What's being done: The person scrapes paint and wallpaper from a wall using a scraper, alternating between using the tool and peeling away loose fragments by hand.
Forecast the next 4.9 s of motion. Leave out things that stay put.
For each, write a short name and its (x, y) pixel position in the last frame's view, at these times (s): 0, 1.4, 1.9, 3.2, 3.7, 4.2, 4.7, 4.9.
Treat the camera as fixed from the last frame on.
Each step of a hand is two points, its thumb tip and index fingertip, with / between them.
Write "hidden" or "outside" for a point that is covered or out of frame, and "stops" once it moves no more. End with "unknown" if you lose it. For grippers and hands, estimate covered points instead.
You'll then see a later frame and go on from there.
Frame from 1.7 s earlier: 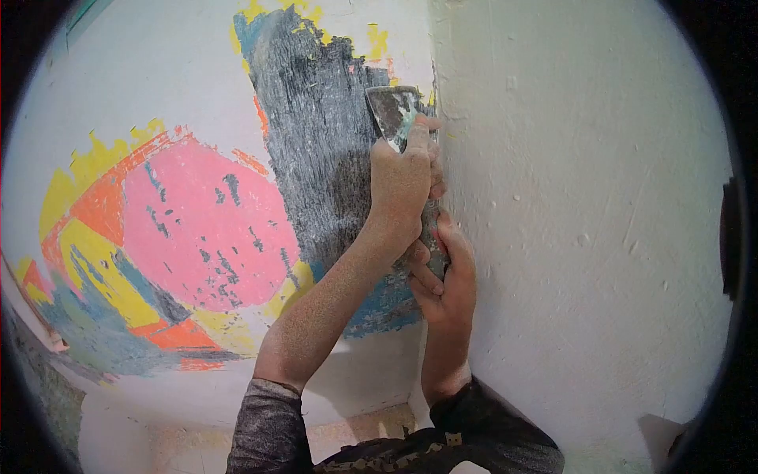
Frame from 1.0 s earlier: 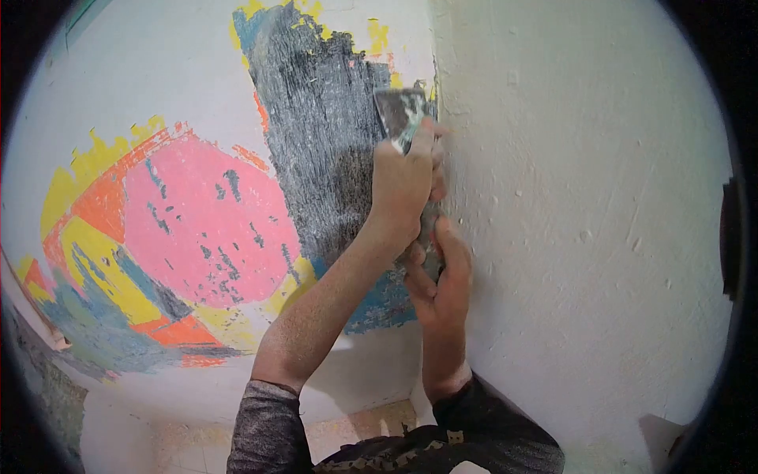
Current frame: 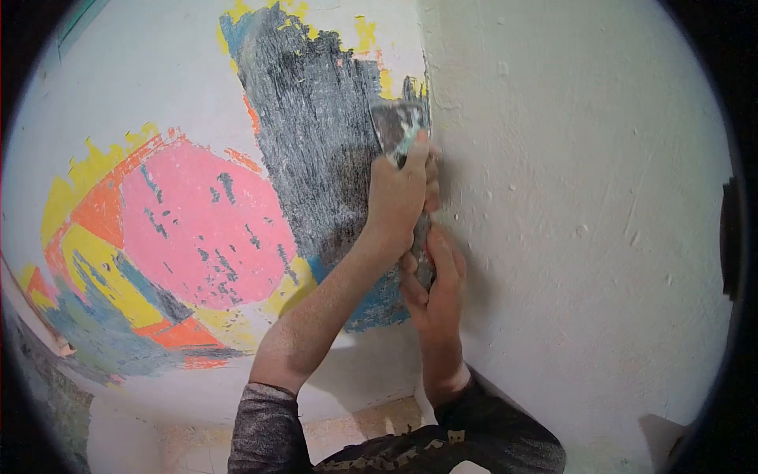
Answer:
metal paint scraper with gray and red handle: (411, 178) (417, 170) (418, 168) (418, 166) (411, 178) (413, 158) (411, 171) (412, 174)
left hand: (427, 137)/(438, 156) (438, 128)/(444, 145) (437, 126)/(443, 142) (432, 120)/(441, 138) (431, 134)/(437, 151) (428, 111)/(435, 128) (428, 126)/(435, 144) (428, 129)/(436, 147)
right hand: (436, 232)/(416, 230) (446, 225)/(427, 230) (447, 224)/(427, 230) (446, 218)/(427, 218) (439, 227)/(421, 233) (442, 212)/(419, 213) (440, 224)/(422, 224) (441, 227)/(422, 224)

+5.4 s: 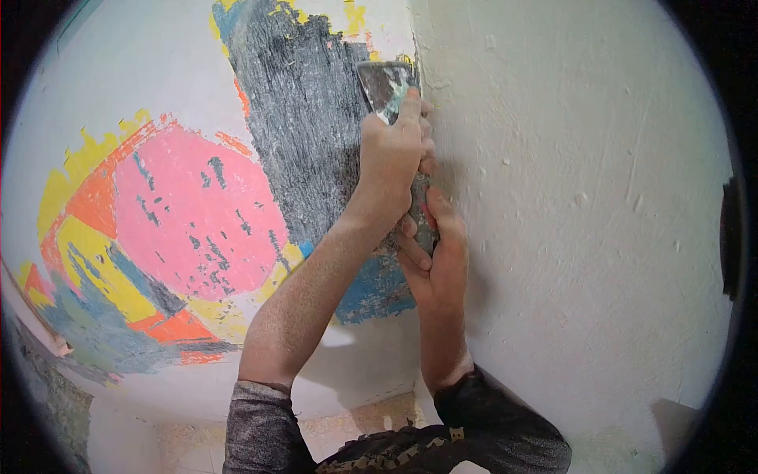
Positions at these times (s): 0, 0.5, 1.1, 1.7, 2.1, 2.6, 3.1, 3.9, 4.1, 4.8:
metal paint scraper with gray and red handle: (405, 140) (402, 149) (412, 205) (404, 178) (405, 176) (405, 147) (401, 277) (399, 252) (398, 119) (421, 192)
left hand: (418, 95)/(429, 111) (418, 103)/(427, 122) (405, 201)/(380, 153) (418, 177)/(414, 133) (412, 167)/(406, 126) (419, 147)/(413, 117) (378, 333)/(372, 307) (359, 308)/(368, 292) (366, 309)/(378, 294) (365, 331)/(380, 319)
right hand: (437, 192)/(416, 195) (431, 201)/(409, 197) (437, 252)/(422, 216) (409, 220)/(407, 185) (427, 206)/(411, 180) (428, 174)/(418, 159) (407, 314)/(410, 286) (399, 278)/(414, 242) (395, 163)/(417, 120) (410, 233)/(435, 197)

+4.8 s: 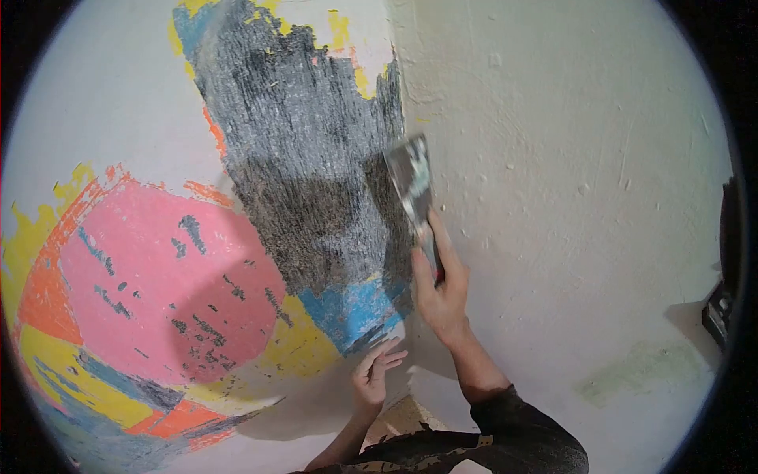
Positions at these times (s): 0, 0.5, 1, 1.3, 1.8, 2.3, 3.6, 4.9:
metal paint scraper with gray and red handle: (418, 209) (408, 177) (405, 186) (382, 217) (390, 204) (394, 174) stops
left hand: (380, 356)/(389, 340) (367, 358)/(376, 343) (378, 340)/(380, 321) (393, 183)/(386, 163) (389, 147)/(408, 166) (401, 113)/(411, 135) (401, 118)/(411, 137) (403, 121)/(411, 139)
right hand: (416, 251)/(433, 210) (412, 214)/(416, 183) (417, 223)/(406, 193) (406, 262)/(393, 212) (426, 233)/(405, 234) (430, 202)/(408, 191) (431, 199)/(415, 189) (431, 200)/(415, 191)

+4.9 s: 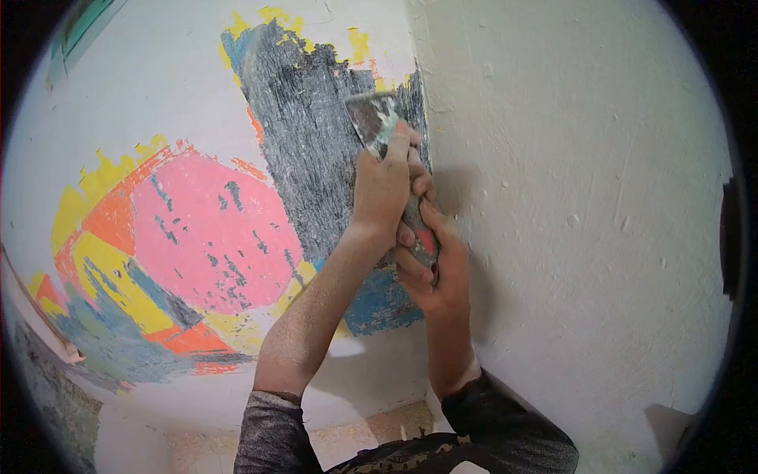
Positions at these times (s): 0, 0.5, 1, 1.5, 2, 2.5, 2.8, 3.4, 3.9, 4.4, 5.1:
metal paint scraper with gray and red handle: (399, 175) (402, 172) (404, 180) (407, 168) (409, 173) (405, 163) (406, 169) (406, 170) (406, 162) (406, 166) (412, 159)
left hand: (410, 128)/(420, 145) (417, 122)/(425, 140) (414, 130)/(423, 147) (415, 116)/(426, 134) (414, 119)/(428, 139) (413, 112)/(427, 129) (414, 118)/(423, 135) (412, 119)/(422, 137) (411, 112)/(423, 130) (409, 113)/(425, 132) (423, 112)/(432, 131)
right hand: (432, 205)/(417, 193) (438, 205)/(421, 196) (437, 211)/(420, 196) (441, 203)/(424, 193) (441, 199)/(424, 193) (436, 194)/(418, 186) stops

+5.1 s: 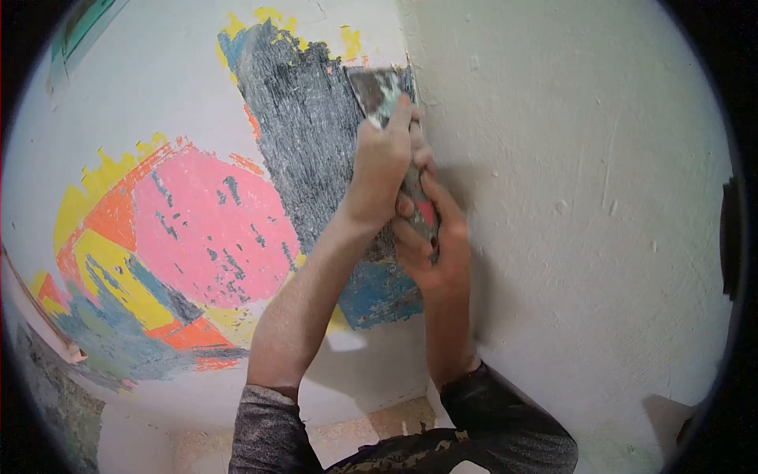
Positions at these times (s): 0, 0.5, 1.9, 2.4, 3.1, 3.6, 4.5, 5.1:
metal paint scraper with gray and red handle: (404, 152) (405, 166) (394, 189) (398, 152) (396, 234) (411, 223) (402, 151) (389, 119)
left hand: (414, 105)/(424, 123) (412, 115)/(424, 133) (408, 131)/(411, 149) (403, 100)/(413, 116) (410, 199)/(417, 219) (406, 258)/(419, 222) (397, 150)/(409, 122) (389, 119)/(409, 83)
right hand: (431, 183)/(414, 175) (432, 193)/(417, 180) (425, 211)/(409, 203) (424, 184)/(407, 187) (414, 265)/(400, 247) (409, 272)/(433, 235) (401, 191)/(408, 157) (397, 161)/(403, 133)

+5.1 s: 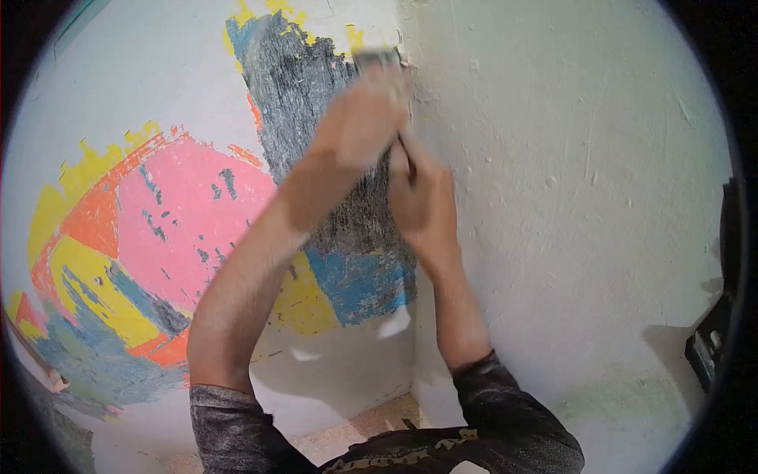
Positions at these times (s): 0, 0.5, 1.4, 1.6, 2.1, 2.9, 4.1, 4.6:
metal paint scraper with gray and red handle: (391, 113) (397, 143) (379, 4) (387, 126) (417, 337) (376, 349) (387, 164) (384, 179)
left hand: (391, 112)/(410, 81) (391, 134)/(408, 112) outside (393, 135)/(411, 107) (366, 365)/(367, 367) (373, 337)/(392, 339) (380, 103)/(403, 124) (379, 109)/(398, 131)
right hand: (400, 151)/(401, 127) (399, 182)/(397, 151) (378, 34)/(376, 15) (389, 165)/(391, 148) (411, 364)/(427, 340) (374, 386)/(382, 361) (419, 184)/(395, 174) (408, 199)/(385, 184)

